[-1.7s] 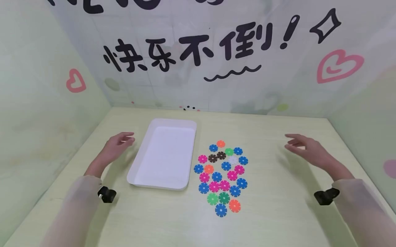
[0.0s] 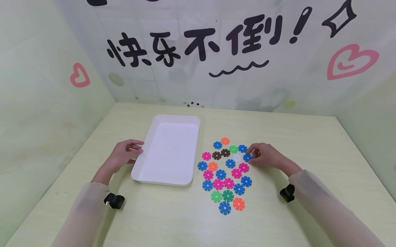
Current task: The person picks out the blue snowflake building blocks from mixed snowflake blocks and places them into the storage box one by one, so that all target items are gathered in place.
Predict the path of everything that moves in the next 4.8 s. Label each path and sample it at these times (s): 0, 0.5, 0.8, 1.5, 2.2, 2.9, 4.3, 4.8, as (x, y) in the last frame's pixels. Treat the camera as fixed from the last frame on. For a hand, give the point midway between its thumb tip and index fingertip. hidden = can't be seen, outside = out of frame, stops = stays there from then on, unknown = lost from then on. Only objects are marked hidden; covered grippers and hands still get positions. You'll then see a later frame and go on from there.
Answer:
blue snowflake block: (247, 158) (248, 158) (247, 156) (200, 143) (154, 149) (149, 160) stops
right hand: (249, 159) (250, 159) (249, 154) (200, 141) (153, 147) (148, 157) (169, 141) (213, 141)

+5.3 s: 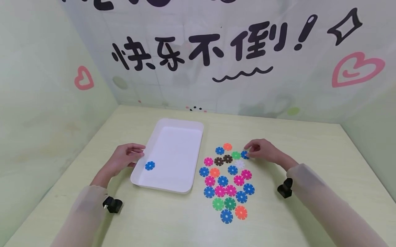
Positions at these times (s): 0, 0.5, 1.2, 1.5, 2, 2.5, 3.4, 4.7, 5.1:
blue snowflake block: (245, 155) (245, 155) (246, 154) (246, 155) (236, 152) (196, 146) (156, 148) (154, 157) (154, 157)
right hand: (247, 153) (246, 155) (248, 155) (249, 154) (237, 149) (196, 143) (156, 144) (156, 144) (175, 137)

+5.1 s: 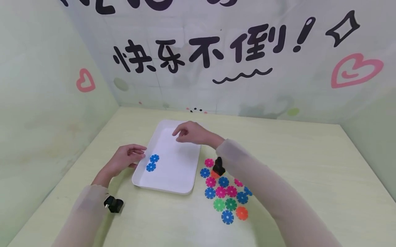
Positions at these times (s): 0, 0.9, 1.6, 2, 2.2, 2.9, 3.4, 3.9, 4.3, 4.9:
blue snowflake block: (220, 152) (220, 152) (219, 151) (219, 151) (218, 152) (198, 144) (171, 138) (162, 146) (159, 149) (158, 150)
right hand: (175, 139) (222, 152) (220, 152) (218, 152) (218, 151) (199, 143) (172, 137) (162, 144) (160, 146) (159, 143)

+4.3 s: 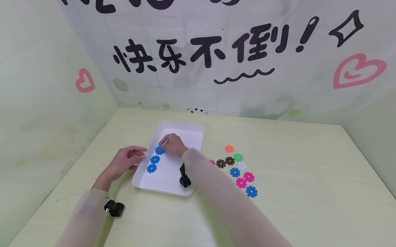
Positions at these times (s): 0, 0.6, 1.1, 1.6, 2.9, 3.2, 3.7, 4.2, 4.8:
blue snowflake block: (206, 174) (206, 174) (206, 174) (206, 174) (206, 174) (206, 173) (205, 173) (191, 158) (167, 137)
right hand: (161, 146) (160, 144) (165, 135) (201, 145) (205, 175) (205, 175) (204, 172) (189, 155) (166, 135)

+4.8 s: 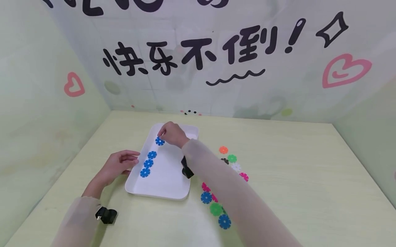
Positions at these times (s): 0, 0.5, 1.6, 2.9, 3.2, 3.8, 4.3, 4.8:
blue snowflake block: (160, 141) (159, 145) (155, 147) stops
blue snowflake block: hidden hidden hidden (229, 173) (230, 173) (226, 173) (220, 169) (185, 151)
right hand: (159, 138) (159, 141) (155, 142) (229, 175) (230, 175) (226, 176) (219, 170) (186, 147)

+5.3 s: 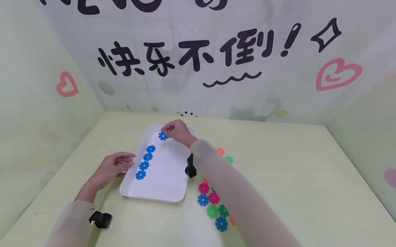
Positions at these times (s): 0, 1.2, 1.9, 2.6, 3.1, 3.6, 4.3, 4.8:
blue snowflake block: (163, 136) (154, 142) stops
blue snowflake block: (217, 187) (217, 187) (217, 187) (217, 187) (216, 187) (216, 185) (198, 176) (162, 169)
right hand: (163, 132) (157, 138) (160, 137) (213, 181) (216, 187) (217, 188) (196, 172) (160, 166)

